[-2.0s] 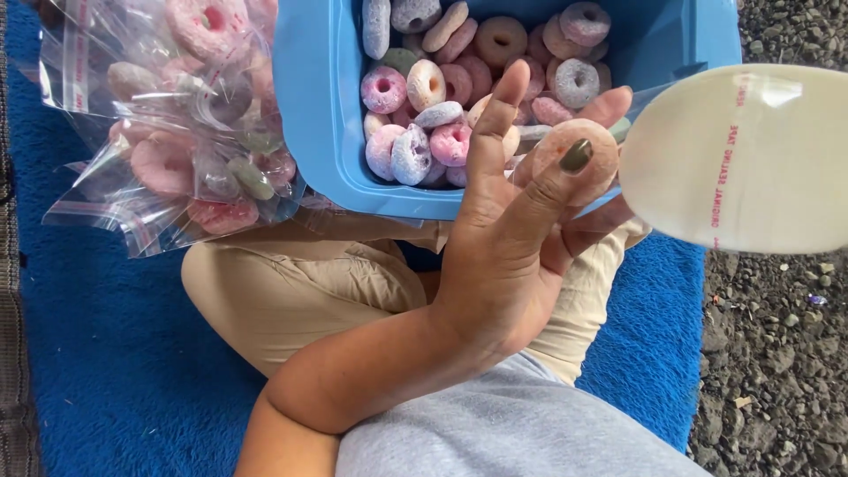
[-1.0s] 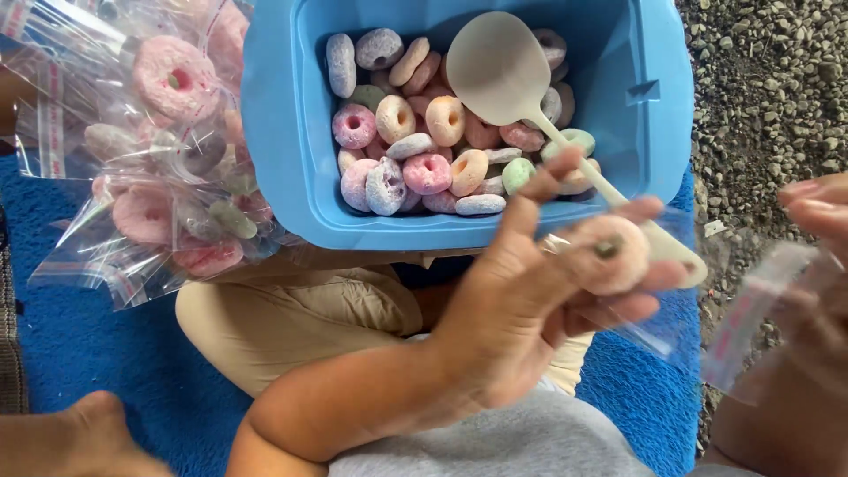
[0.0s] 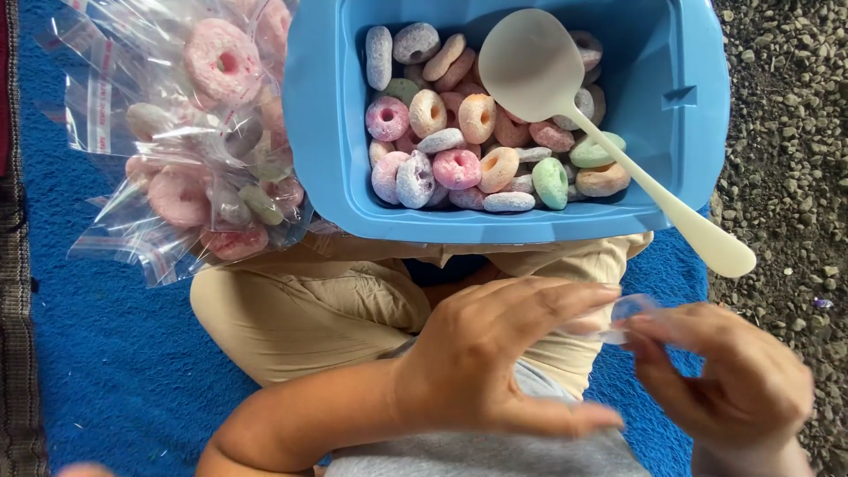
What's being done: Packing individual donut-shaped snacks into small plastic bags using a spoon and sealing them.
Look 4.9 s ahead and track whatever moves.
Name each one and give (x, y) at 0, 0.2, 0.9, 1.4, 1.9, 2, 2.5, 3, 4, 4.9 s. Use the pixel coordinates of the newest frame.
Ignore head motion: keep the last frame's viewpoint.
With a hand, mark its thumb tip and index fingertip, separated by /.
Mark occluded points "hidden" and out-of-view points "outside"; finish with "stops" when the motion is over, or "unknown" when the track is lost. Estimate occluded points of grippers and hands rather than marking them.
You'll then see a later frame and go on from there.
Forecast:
peach donut in clear bag: (607, 322) (547, 338) (39, 24) (94, 28) (188, 72) (190, 74) (211, 100) (201, 97) stops
blue plastic tub of donuts: (506, 103) (506, 103) (506, 103) (506, 103) (506, 103) (506, 103) (506, 103) (506, 103) (506, 103) (544, 86)
left hand: (611, 418)/(609, 296) (538, 345)/(544, 321) outside outside/(29, 1) (191, 34)/(144, 42) (205, 44)/(145, 42) (215, 73)/(177, 87) (226, 94)/(129, 75) (416, 273)/(422, 253) (261, 282)/(254, 273)
right hand: (634, 334)/(648, 317) (604, 368)/(610, 337) (519, 276)/(517, 267) (519, 276)/(521, 270) (518, 275)/(520, 268) (518, 275)/(520, 268) (517, 273)/(519, 268) (517, 273)/(521, 268) (545, 246)/(520, 244) (613, 216)/(597, 234)

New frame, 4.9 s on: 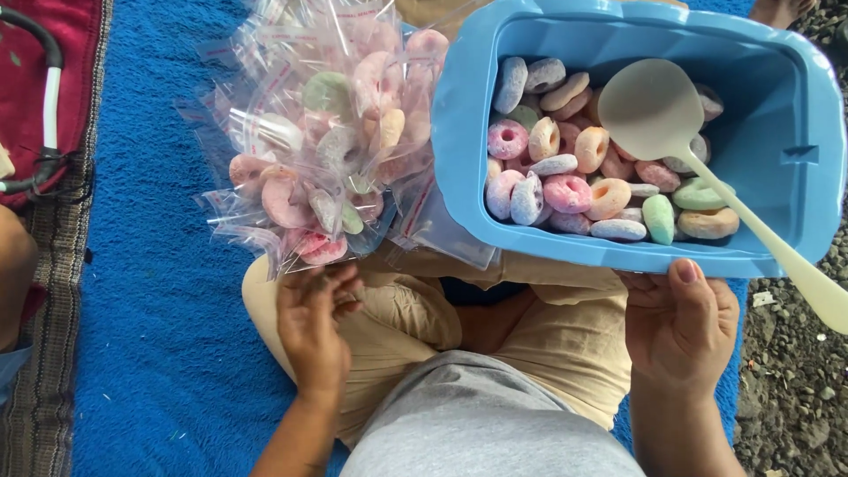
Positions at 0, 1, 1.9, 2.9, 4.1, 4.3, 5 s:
peach donut in clear bag: (388, 131) (376, 111) (380, 82) (386, 83) stops
pile of bagged donuts: (325, 138) (318, 105) (348, 51) stops
left hand: (327, 285)/(321, 275) (274, 194)/(265, 174) (275, 51)/(273, 56) (264, 37)/(266, 21) (465, 250)/(469, 245) (465, 246)/(466, 244) (458, 244)/(463, 249)
right hand: (683, 266)/(667, 282) (674, 272)/(655, 277) (674, 277)/(658, 286) (670, 273)/(648, 275) (513, 324)/(486, 328) (516, 313)/(498, 307) (535, 276)/(527, 281)

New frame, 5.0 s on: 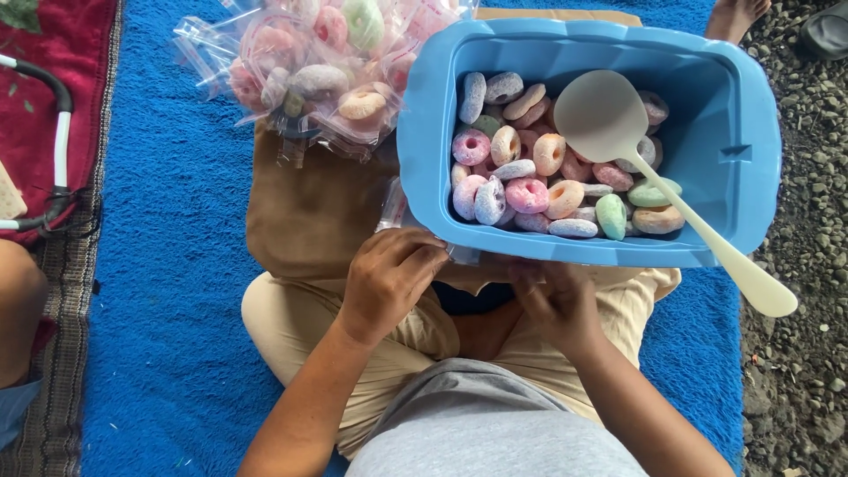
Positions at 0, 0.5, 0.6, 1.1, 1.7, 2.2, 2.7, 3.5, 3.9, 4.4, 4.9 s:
small clear plastic bag: hidden hidden hidden hidden (434, 241) (447, 304) (475, 307) (452, 317) (462, 322) (462, 326) (456, 332)
left hand: (439, 250)/(443, 254) (449, 257)/(441, 256) (448, 254)/(442, 251) (442, 234)/(436, 238) (441, 264)/(451, 254) (416, 286)/(412, 256) (472, 333)/(462, 286) (455, 305)/(452, 301) (460, 312)/(465, 310) (436, 322)/(408, 245) (438, 305)/(420, 259)
right hand: (512, 275)/(506, 280) (555, 168)/(539, 146) (587, 163)/(561, 156) (501, 278)/(494, 267) (488, 266)/(477, 245) (473, 328)/(468, 273) (488, 331)/(491, 321) (517, 320)/(504, 316) (475, 332)/(471, 317) (482, 346)/(479, 334) (457, 364)/(445, 330)

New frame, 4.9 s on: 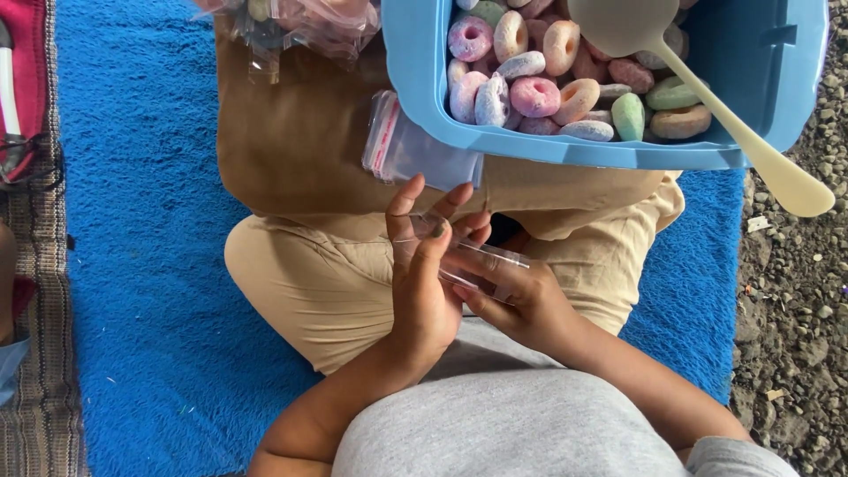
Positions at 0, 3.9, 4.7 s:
cream plastic spoon: (668, 58) (678, 241) (630, 247)
small clear plastic bag: (458, 257) (435, 210) (457, 220)
pale green donut: hidden (565, 240) (542, 241)
left hand: (439, 226)/(415, 180) (394, 180)/(396, 144) (433, 210)/(399, 159)
right hand: (459, 292)/(446, 256) outside/(823, 294) outside/(790, 263)

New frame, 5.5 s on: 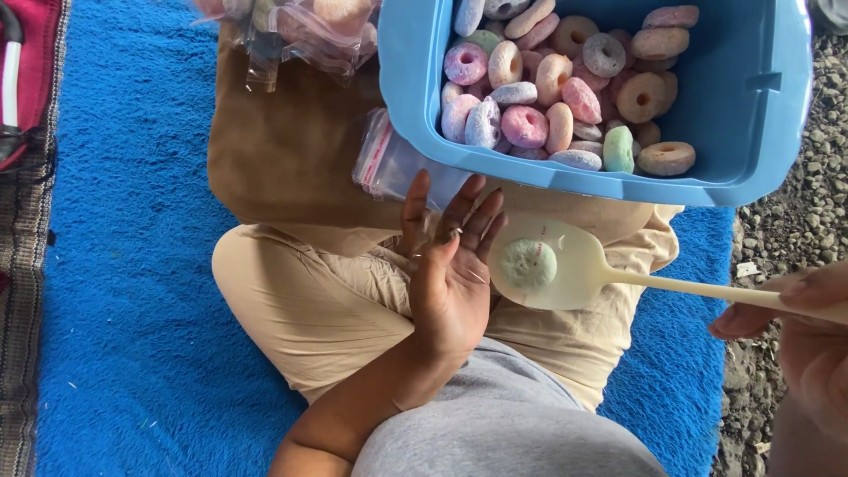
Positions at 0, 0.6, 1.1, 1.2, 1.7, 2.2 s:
cream plastic spoon: (619, 277) (625, 286) (668, 300) (633, 298) (640, 231) (654, 92)
small clear plastic bag: (484, 249) (495, 249) (503, 248) (497, 240) (499, 239) (529, 268)
pale green donut: (529, 264) (523, 258) (499, 245) (492, 241) (486, 233) (518, 258)
left hand: (451, 236)/(425, 179) (471, 232)/(464, 195) (472, 229)/(470, 193) (474, 228)/(470, 191) (463, 211)/(491, 198) (497, 221)/(548, 238)
right hand: outside/(781, 289) (739, 311)/(731, 332) outside/(814, 289) (809, 380)/(793, 323) unknown

